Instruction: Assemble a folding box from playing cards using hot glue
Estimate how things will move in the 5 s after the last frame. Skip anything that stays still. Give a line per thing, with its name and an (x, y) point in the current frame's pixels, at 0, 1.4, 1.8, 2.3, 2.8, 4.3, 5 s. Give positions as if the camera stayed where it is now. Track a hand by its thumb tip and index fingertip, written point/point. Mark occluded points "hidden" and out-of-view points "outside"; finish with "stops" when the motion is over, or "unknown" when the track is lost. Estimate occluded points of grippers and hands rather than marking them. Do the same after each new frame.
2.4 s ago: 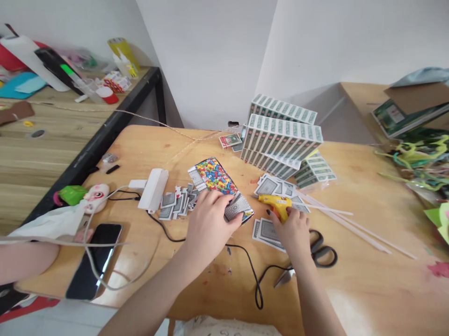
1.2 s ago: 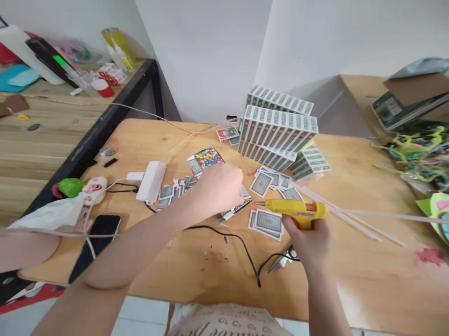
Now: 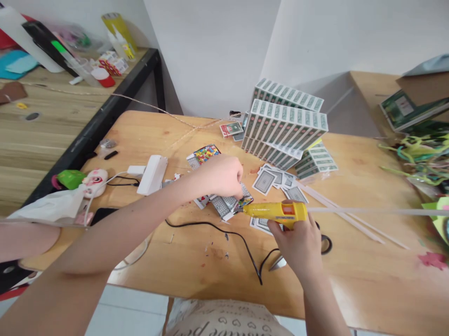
yellow hot glue gun: (281, 212) (277, 211) (277, 209) (275, 207) (275, 204) (285, 204) (291, 202)
left hand: (238, 196)/(234, 191) (235, 195)/(230, 199) stops
right hand: (275, 217)/(279, 209) (277, 214)/(280, 211) (280, 211)/(282, 208) (277, 206)/(282, 206) (280, 202)/(284, 205) (286, 201)/(294, 203) (290, 201)/(300, 201)

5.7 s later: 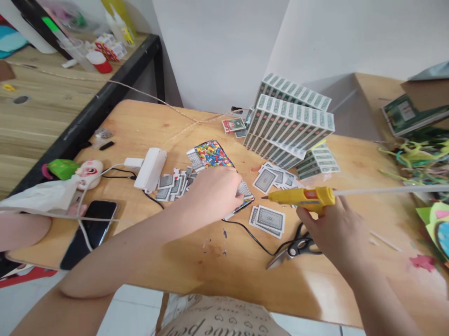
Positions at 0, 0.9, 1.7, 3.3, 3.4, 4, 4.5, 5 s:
yellow hot glue gun: (306, 198) (310, 183) (272, 172) (274, 175) (274, 175) (276, 176) stops
playing-card box with colorful panel: (218, 172) (259, 179) (251, 185) stops
left hand: (237, 193)/(230, 197) (242, 192)/(237, 198) (220, 189)/(241, 198) (223, 189)/(242, 198) (224, 190)/(241, 197) (233, 196)/(236, 196) (232, 197)/(242, 196) (230, 197)/(238, 195)
right hand: (303, 205)/(312, 204) (296, 192)/(303, 193) (276, 181)/(281, 179) (282, 186)/(285, 184) (283, 187)/(286, 187) (285, 189)/(286, 186) (288, 190)/(288, 189) (285, 190)/(287, 190)

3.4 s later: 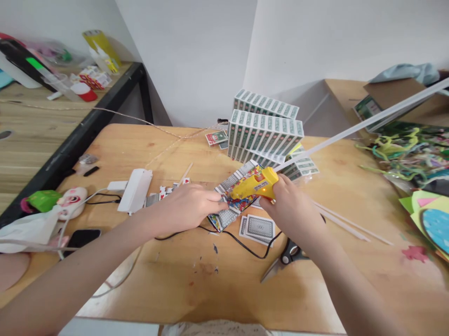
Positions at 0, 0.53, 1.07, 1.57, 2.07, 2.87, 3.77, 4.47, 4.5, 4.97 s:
yellow hot glue gun: (257, 184) (257, 185) (259, 187) (260, 187) (261, 189) (264, 190) (271, 192) (278, 194) (278, 194) (265, 189)
left hand: (208, 205)/(226, 210) (217, 211)/(221, 210) stops
right hand: (266, 195)/(269, 194) (267, 197)/(269, 194) (270, 198)/(271, 196) (268, 198)/(270, 198) (271, 201)/(271, 200) (276, 201)/(275, 204) (282, 203)/(282, 203) (290, 205)/(288, 208) (289, 205)/(288, 207) (277, 201)/(277, 201)

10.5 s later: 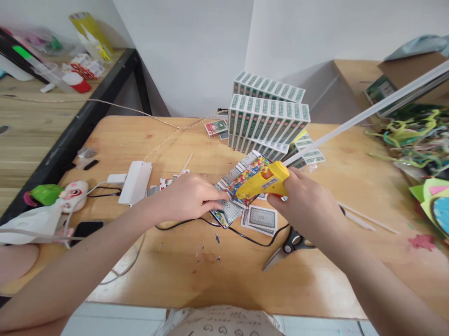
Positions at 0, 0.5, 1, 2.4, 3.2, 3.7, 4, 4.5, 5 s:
yellow hot glue gun: (265, 179) (269, 176) (268, 179) (278, 185) (277, 188) (279, 188) (278, 188) (282, 189) (287, 192)
right hand: (275, 190)/(279, 190) (275, 188)/(279, 186) (277, 190)/(280, 188) (282, 196)/(285, 195) (285, 199)/(286, 203) (286, 200)/(286, 202) (286, 200)/(286, 204) (292, 201)/(290, 203) (291, 203)/(294, 209)

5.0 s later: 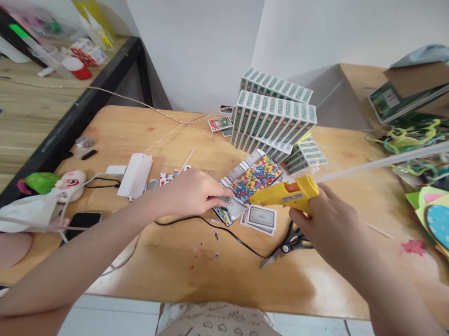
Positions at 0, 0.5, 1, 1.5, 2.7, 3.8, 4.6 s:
yellow hot glue gun: (289, 192) (290, 190) (284, 188) (290, 193) (298, 203) (290, 165) (297, 176)
playing-card box with colorful panel: (247, 186) (246, 185) (246, 186) (246, 185) (247, 185) (233, 188) (232, 188)
left hand: (224, 203)/(231, 200) (224, 203)/(230, 201) (224, 203)/(231, 201) (222, 202)/(231, 200) (224, 203)/(230, 201) (215, 208)/(216, 206) (215, 207)/(217, 207)
right hand: (293, 203)/(295, 209) (293, 203)/(293, 204) (293, 201)/(291, 202) (296, 204)/(295, 205) (298, 213)/(304, 224) (273, 171)/(272, 175) (287, 179)/(285, 179)

